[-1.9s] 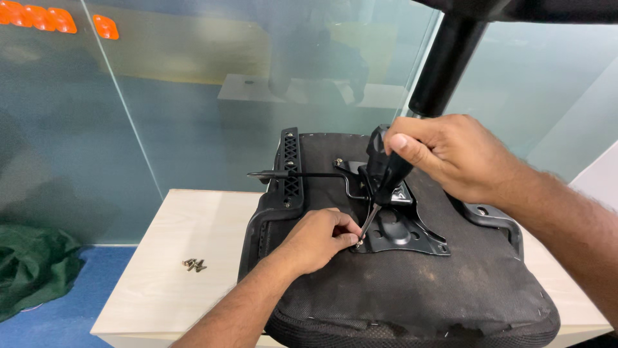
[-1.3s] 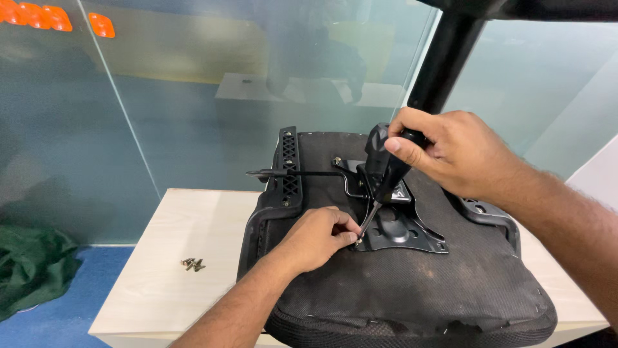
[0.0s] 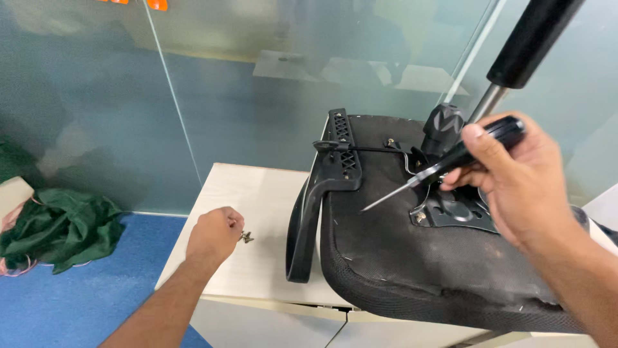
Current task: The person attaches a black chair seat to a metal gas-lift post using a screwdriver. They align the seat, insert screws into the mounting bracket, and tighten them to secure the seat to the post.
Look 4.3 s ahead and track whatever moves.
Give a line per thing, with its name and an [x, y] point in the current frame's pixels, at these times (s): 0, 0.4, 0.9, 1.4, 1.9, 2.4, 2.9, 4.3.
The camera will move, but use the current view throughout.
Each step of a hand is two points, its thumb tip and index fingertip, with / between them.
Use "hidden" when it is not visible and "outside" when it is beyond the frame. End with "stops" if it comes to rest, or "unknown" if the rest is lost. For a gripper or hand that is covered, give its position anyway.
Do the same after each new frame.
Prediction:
black-handled screwdriver: [444, 165] [351, 205] [343, 208] [341, 214] [364, 209] [545, 196] [553, 191] [544, 191]
brass-colored screw: hidden hidden hidden [228, 228] [222, 214] [426, 172] hidden [514, 228]
left hand: [240, 223]/[241, 224] [233, 238]/[228, 234] [230, 237]/[224, 233] [228, 233]/[228, 230] [223, 216]/[221, 217] [426, 176]/[424, 172] [531, 210]/[520, 206] [522, 224]/[516, 220]
right hand: [475, 130]/[473, 134] [390, 174]/[379, 189] [384, 179]/[372, 198] [379, 183]/[371, 203] [413, 181]/[401, 196] [617, 177]/[591, 189] [612, 181]/[589, 191] [588, 184]/[572, 193]

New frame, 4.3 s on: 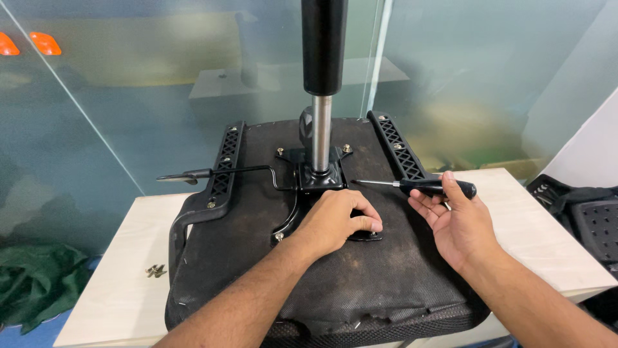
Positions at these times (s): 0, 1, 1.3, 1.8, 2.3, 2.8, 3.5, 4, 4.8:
black-handled screwdriver: [413, 186] [450, 171] [435, 171] [417, 173] [402, 177] [395, 188] [395, 179] stops
left hand: [379, 228]/[377, 223] [378, 238]/[376, 228] [378, 241]/[374, 229] [377, 243]/[370, 230] [376, 243]/[369, 231] [375, 241]/[371, 232] [366, 244]/[371, 237] stops
right hand: [449, 173]/[439, 184] [496, 136]/[482, 142] [452, 132]/[461, 133] [417, 141]/[427, 131] [411, 133]/[397, 132] [383, 153]/[381, 138] [392, 142]/[399, 135] [421, 128]/[426, 138] [411, 136]/[426, 141]

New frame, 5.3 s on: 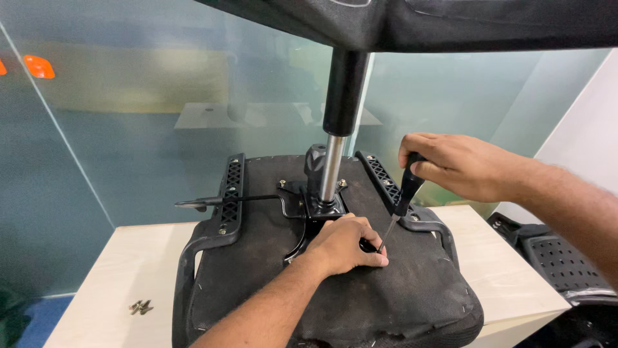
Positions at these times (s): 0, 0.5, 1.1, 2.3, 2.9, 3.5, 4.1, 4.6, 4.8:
black-handled screwdriver: [404, 201] [403, 201] [407, 202] [403, 201] [407, 205] [416, 203] [408, 206] stops
right hand: [395, 164]/[398, 166] [411, 170]/[419, 172] [401, 164]/[400, 164] [410, 162]/[416, 165] [425, 168]/[431, 169] [426, 158]/[425, 154] [420, 163]/[416, 159] [419, 166]/[418, 161] [418, 161]/[415, 165]

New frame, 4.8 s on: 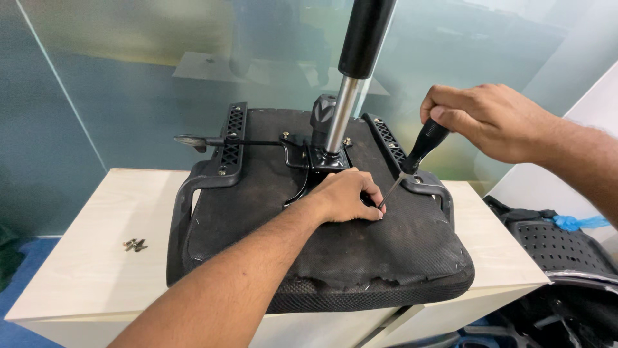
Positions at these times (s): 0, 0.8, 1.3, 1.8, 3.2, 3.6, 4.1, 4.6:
right hand: [429, 110]/[425, 118] [419, 112]/[417, 115] [429, 113]/[435, 128] [438, 124]/[445, 127] [417, 111]/[408, 116] [417, 111]/[407, 118] [428, 117]/[422, 122] [434, 123]/[436, 129]

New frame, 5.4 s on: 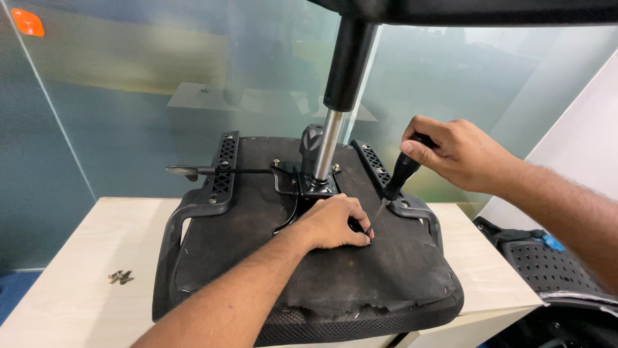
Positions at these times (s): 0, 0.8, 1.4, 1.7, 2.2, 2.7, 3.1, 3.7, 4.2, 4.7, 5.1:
left hand: [365, 245]/[366, 237] [393, 199]/[383, 194] [432, 175]/[405, 146] [429, 168]/[407, 152] [416, 161]/[399, 131] [419, 160]/[401, 132] [428, 166]/[399, 143] [420, 161]/[394, 138] [420, 164]/[394, 142] [423, 160]/[405, 149] [417, 164]/[399, 159]
right hand: [419, 153]/[426, 157] [402, 148]/[408, 147] [405, 147]/[405, 135] [409, 149]/[398, 135] [411, 144]/[401, 129] [414, 144]/[403, 136] [412, 142]/[403, 136] [408, 147]/[394, 134] [414, 144]/[402, 134] [412, 145]/[399, 134] [419, 149]/[402, 134]

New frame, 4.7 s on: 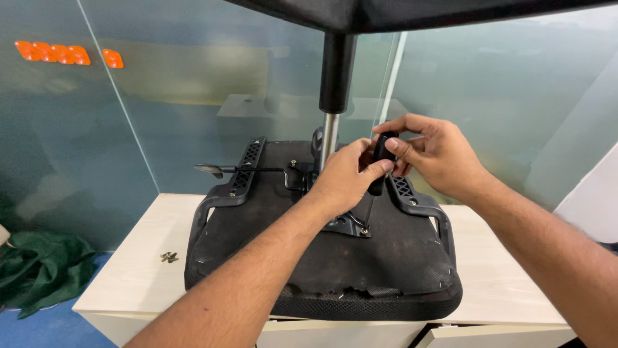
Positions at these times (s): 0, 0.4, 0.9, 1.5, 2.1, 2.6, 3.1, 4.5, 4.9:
left hand: [397, 159]/[387, 149] [396, 163]/[385, 159] [398, 163]/[392, 158] [406, 178]/[385, 163] [399, 165]/[394, 156] [393, 162]/[389, 157] [391, 164]/[390, 158] [404, 176]/[388, 164] [401, 173]/[390, 164]
right hand: [385, 145]/[377, 135] [392, 149]/[382, 135] [391, 148]/[386, 138] [389, 148]/[404, 136] [401, 141]/[391, 128] [395, 150]/[385, 137] [389, 147]/[384, 138] [384, 148]/[404, 136] [389, 152]/[392, 137]

